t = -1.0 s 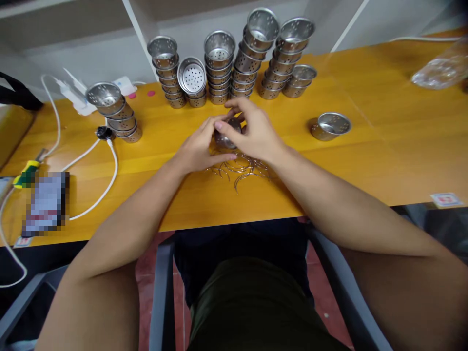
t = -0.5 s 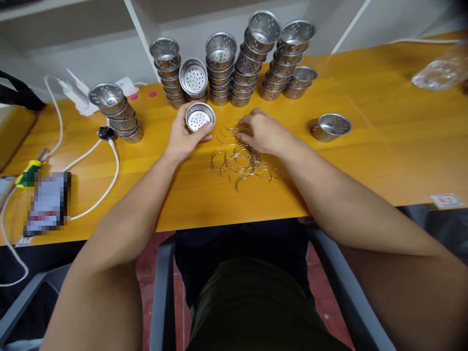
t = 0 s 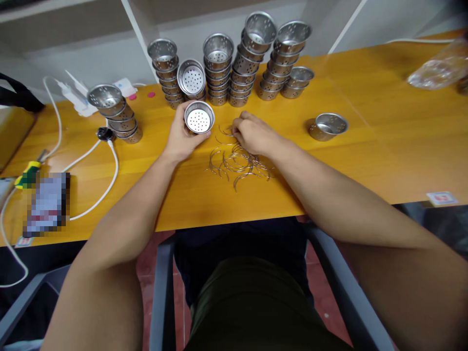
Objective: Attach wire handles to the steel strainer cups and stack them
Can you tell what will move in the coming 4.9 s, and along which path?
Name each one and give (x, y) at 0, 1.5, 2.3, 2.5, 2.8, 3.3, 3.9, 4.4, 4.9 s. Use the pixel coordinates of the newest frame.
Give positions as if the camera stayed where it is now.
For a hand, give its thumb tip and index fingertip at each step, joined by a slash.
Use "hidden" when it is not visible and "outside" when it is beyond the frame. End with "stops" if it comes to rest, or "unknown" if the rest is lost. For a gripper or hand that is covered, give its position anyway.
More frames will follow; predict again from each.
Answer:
perforated steel strainer cup: (199, 118) (217, 124) (220, 127) (219, 129) (220, 131) (210, 128) (212, 128) (213, 128) (204, 124)
curved wire handle: (233, 132) (233, 114) (225, 120) (224, 122) (223, 125) (217, 133) (214, 135) (215, 135) (208, 125)
left hand: (210, 137)/(194, 104) (218, 150)/(213, 112) (230, 156)/(221, 111) (230, 157)/(222, 114) (228, 158)/(223, 118) (221, 149)/(215, 117) (224, 148)/(215, 115) (222, 151)/(216, 117) (221, 139)/(208, 108)
right hand: (233, 132)/(232, 136) (216, 114)/(222, 119) (214, 117)/(217, 116) (217, 119)/(216, 119) (216, 121)/(216, 123) (216, 143)/(222, 137) (211, 145)/(220, 138) (214, 148)/(218, 141) (217, 126)/(215, 120)

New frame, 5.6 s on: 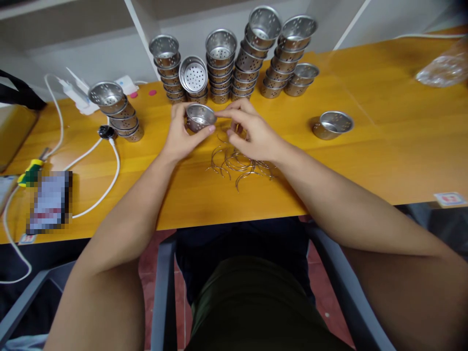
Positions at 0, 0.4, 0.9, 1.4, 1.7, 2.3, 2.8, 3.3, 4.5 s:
perforated steel strainer cup: (200, 118) (168, 120) stops
perforated steel strainer cup: (333, 125) (333, 125) (333, 125) (317, 114) (308, 108) (217, 126) (207, 125) (207, 125) (215, 125)
curved wire handle: hidden hidden hidden hidden hidden hidden hidden (248, 146) (241, 111)
left hand: (213, 131)/(197, 107) (176, 129)/(159, 113) (202, 130)/(195, 108) (212, 143)/(215, 136) (217, 146)/(217, 128) (227, 150)/(216, 105) (219, 143)/(203, 108) (223, 140)/(206, 103) (225, 144)/(214, 109)
right hand: (220, 138)/(209, 121) (222, 134)/(219, 125) (239, 126)/(233, 119) unknown

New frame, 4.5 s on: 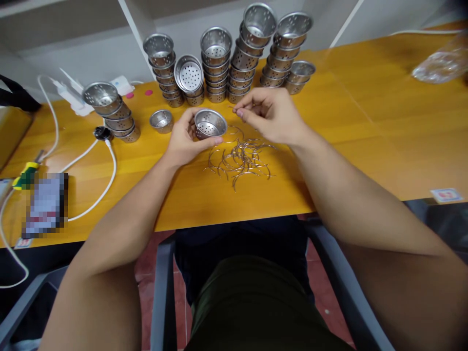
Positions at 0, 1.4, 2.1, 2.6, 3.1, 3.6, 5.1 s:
perforated steel strainer cup: (210, 125) (209, 129) (210, 127) (207, 124) (209, 121) (195, 113) (159, 111)
curved wire handle: (237, 110) (216, 132) (214, 131) (210, 125) (210, 123) hidden hidden
left hand: (222, 143)/(210, 108) (224, 149)/(215, 119) (225, 149)/(214, 116) (223, 146)/(208, 107) (221, 146)/(207, 104) (209, 135)/(194, 95) (170, 122)/(152, 106)
right hand: (226, 113)/(232, 115) (219, 142)/(223, 136) (215, 140)/(221, 134) (222, 120)/(218, 114) (220, 139)/(208, 126) (223, 127)/(218, 110) (222, 127)/(219, 117)

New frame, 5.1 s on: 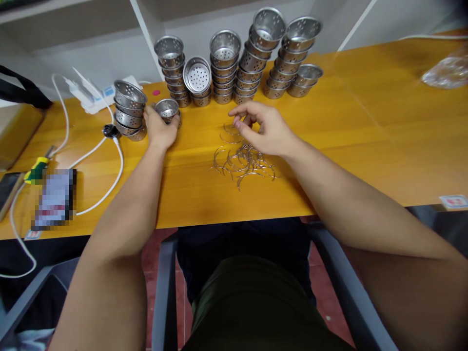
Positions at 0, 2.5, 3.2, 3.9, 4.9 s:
perforated steel strainer cup: (309, 75) (309, 75) (308, 74) (361, 6) (209, 125)
perforated steel strainer cup: (301, 89) (301, 89) (299, 87) (331, 18) (265, 109)
left hand: (176, 122)/(160, 106) (187, 128)/(168, 126) (202, 133)/(191, 139) (215, 139)/(207, 133) (222, 144)/(210, 109)
right hand: (229, 127)/(226, 118) (226, 134)/(226, 128) (297, 104)/(309, 84) (316, 49)/(329, 46) (258, 123)/(267, 123)

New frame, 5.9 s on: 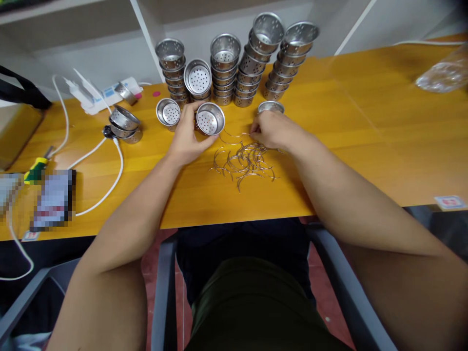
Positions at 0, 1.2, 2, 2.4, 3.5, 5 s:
perforated steel strainer cup: (210, 120) (208, 117) (211, 124) (219, 127) (214, 126) (218, 133)
curved wire handle: hidden (252, 148) (240, 109) (233, 113) (221, 130) (221, 141)
left hand: (220, 138)/(205, 105) (221, 137)/(205, 102) (222, 143)/(208, 110) (227, 150)/(215, 113) (225, 147)/(215, 112) (229, 154)/(223, 121)
right hand: (251, 134)/(252, 138) (257, 150)/(257, 149) (233, 109)/(237, 112) (229, 112)/(227, 114) (221, 133)/(225, 133) (221, 153)/(230, 144)

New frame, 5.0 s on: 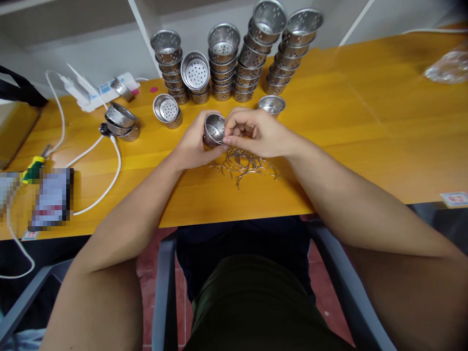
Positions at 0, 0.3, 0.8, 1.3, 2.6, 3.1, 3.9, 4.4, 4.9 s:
perforated steel strainer cup: (215, 130) (216, 132) (217, 133) (217, 134) (210, 125) (157, 99) (163, 102) (165, 103) (155, 99)
curved wire handle: (219, 138) (219, 139) (219, 140) (220, 141) (213, 129) hidden hidden hidden hidden
left hand: (228, 152)/(221, 118) (229, 154)/(223, 119) (230, 156)/(224, 120) (231, 156)/(224, 124) (226, 143)/(217, 110) (182, 103)/(181, 96) (177, 101)/(164, 101) (182, 109)/(164, 92) (208, 121)/(193, 84)
right hand: (218, 150)/(228, 141) (220, 154)/(230, 144) (221, 154)/(230, 145) (223, 152)/(221, 145) (223, 145)/(216, 138) (224, 132)/(224, 116) (226, 131)/(223, 124) (230, 121)/(230, 116) unknown

